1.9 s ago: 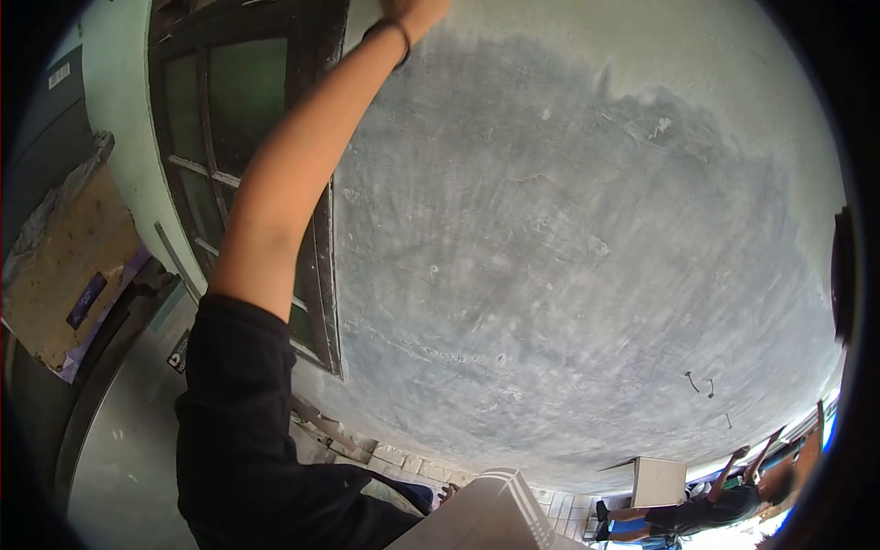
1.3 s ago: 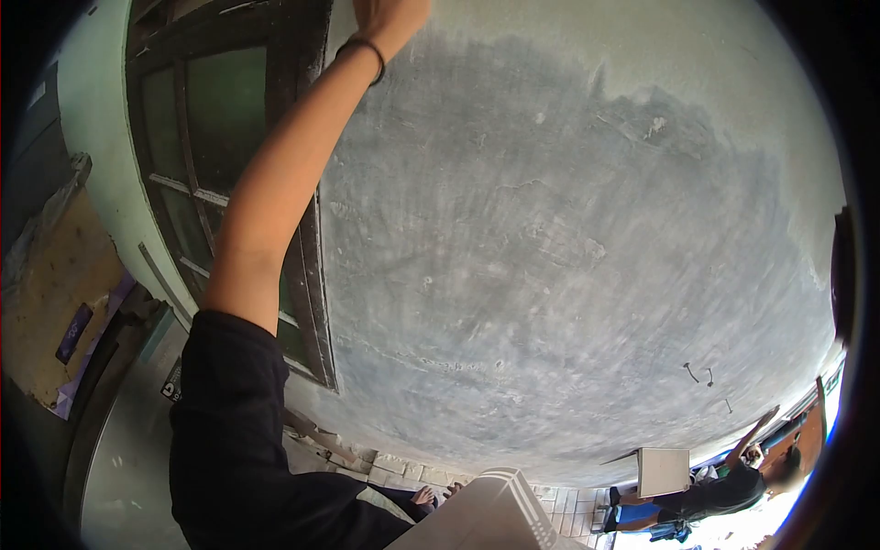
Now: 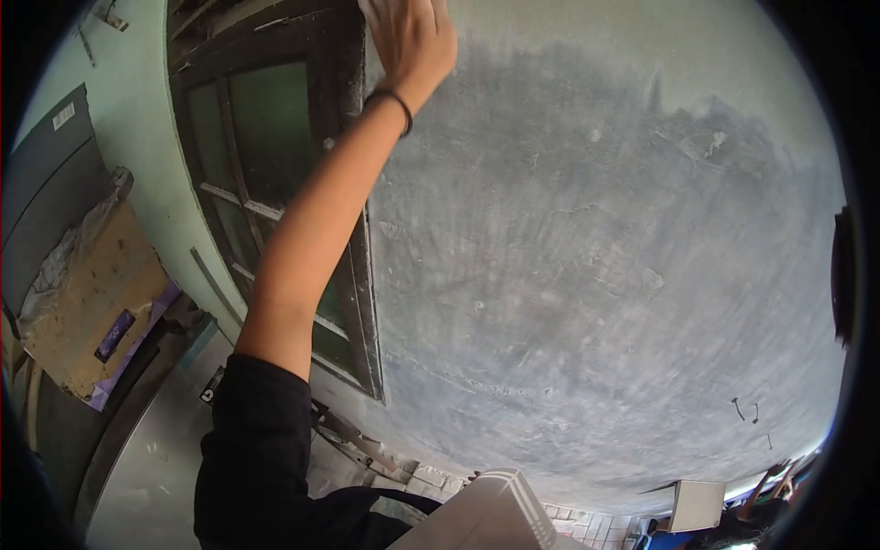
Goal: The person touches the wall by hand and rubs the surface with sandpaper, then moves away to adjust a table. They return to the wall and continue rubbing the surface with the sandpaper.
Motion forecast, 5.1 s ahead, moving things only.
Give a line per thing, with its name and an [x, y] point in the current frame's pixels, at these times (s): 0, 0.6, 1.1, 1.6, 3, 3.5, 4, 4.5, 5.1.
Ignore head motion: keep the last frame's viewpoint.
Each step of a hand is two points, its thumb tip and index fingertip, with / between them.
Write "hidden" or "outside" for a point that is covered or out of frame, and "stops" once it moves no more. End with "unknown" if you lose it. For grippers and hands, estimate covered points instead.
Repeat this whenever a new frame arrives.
piece of sandpaper: [374, 14] outside outside hidden [330, 31] [341, 46] [335, 24] [337, 31] [346, 36]
right hand: [480, 474]/[474, 471] [484, 482]/[478, 479] [512, 497]/[508, 492] [511, 495]/[507, 491] [506, 484]/[501, 481] [503, 478]/[499, 473] [505, 492]/[501, 488] [501, 494]/[497, 490] [490, 499]/[487, 496]

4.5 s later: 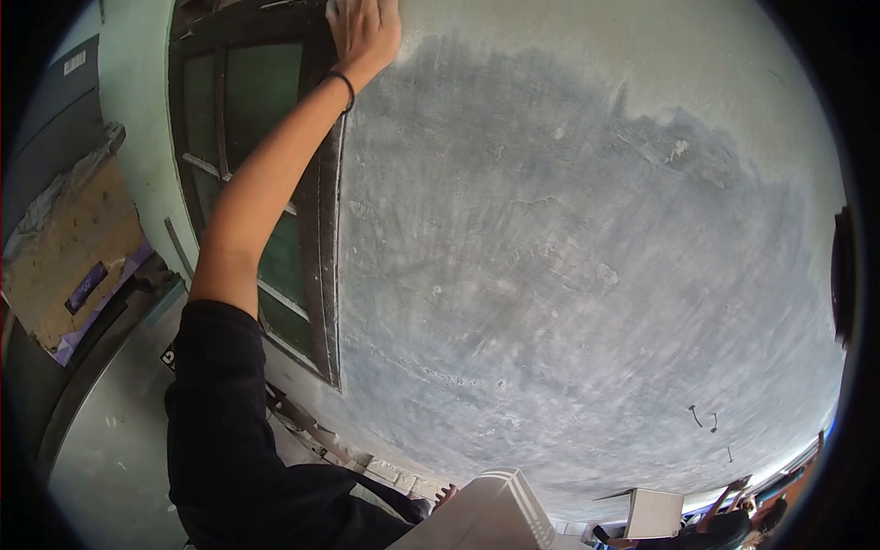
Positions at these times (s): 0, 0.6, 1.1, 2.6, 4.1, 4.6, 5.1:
piece of sandpaper: [337, 18] [344, 24] [340, 14] [356, 23] [364, 124] [323, 406] [319, 431]
left hand: outside outside outside outside [364, 76]/[368, 81] [329, 403]/[330, 397] [273, 462]/[268, 461]
right hand: [453, 487]/[449, 484] [442, 492]/[439, 489] [440, 483]/[438, 479] [437, 477]/[435, 475] [450, 523]/[458, 519] [440, 521]/[449, 515] [444, 499]/[449, 492]

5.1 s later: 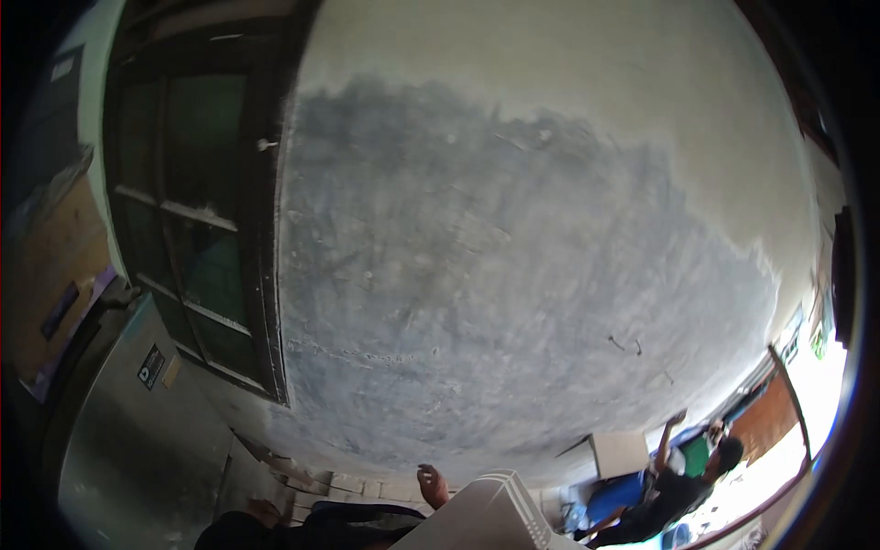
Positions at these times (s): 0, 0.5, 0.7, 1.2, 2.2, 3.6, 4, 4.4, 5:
piece of sandpaper: [284, 439] [286, 463] [298, 470] [359, 468] [393, 475] [390, 480] [381, 479] [368, 480] [362, 486]
left hand: [248, 486]/[243, 487] [279, 452]/[291, 462] [294, 460]/[304, 469] [338, 446]/[352, 454] [378, 454]/[386, 469] [427, 443]/[425, 449] [415, 449]/[416, 454] [401, 457]/[404, 460] [391, 445]/[395, 448]
right hand: [417, 474]/[419, 466] [404, 483]/[403, 475] [391, 476]/[389, 466] [375, 484]/[370, 473] [405, 484]/[401, 473] [420, 466]/[415, 454] [403, 472]/[395, 461] [382, 480]/[374, 469] [388, 481]/[378, 466]

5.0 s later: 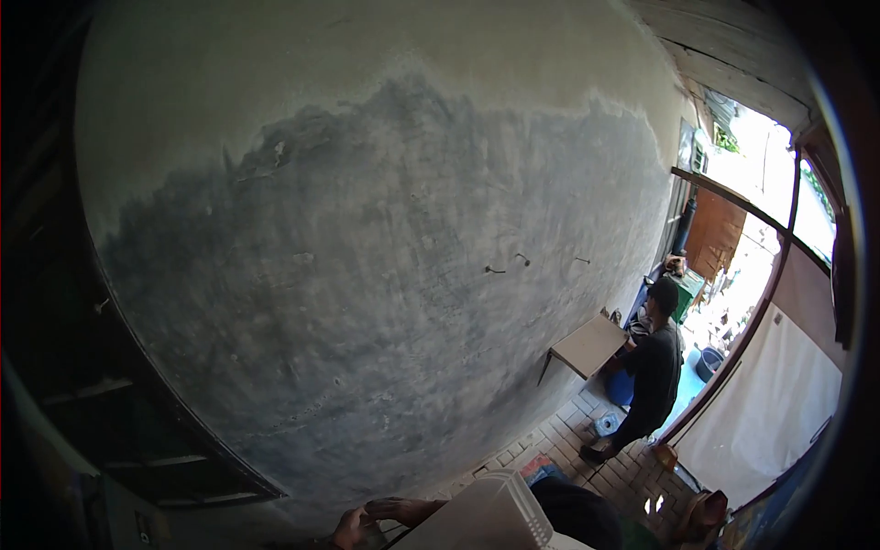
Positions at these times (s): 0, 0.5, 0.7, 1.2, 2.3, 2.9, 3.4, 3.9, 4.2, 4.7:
piece of sandpaper: [370, 525] [374, 487] [356, 447] [239, 284] [113, 224] [125, 225] [146, 229] [117, 225] [102, 223] [103, 222]
left hand: [368, 478]/[375, 477] [313, 499]/[313, 494] [233, 484]/[230, 473] [179, 514]/[179, 502] [195, 529]/[191, 505] [190, 527]/[186, 507] [191, 525]/[189, 507] [194, 526]/[190, 509] [201, 531]/[194, 518] [201, 535]/[193, 522]
right hand: [385, 510]/[366, 502] [387, 492]/[365, 486] [372, 455]/[346, 448] [262, 309]/[224, 295] [127, 274]/[104, 235] [142, 269]/[116, 235] [167, 280]/[142, 240] unknown

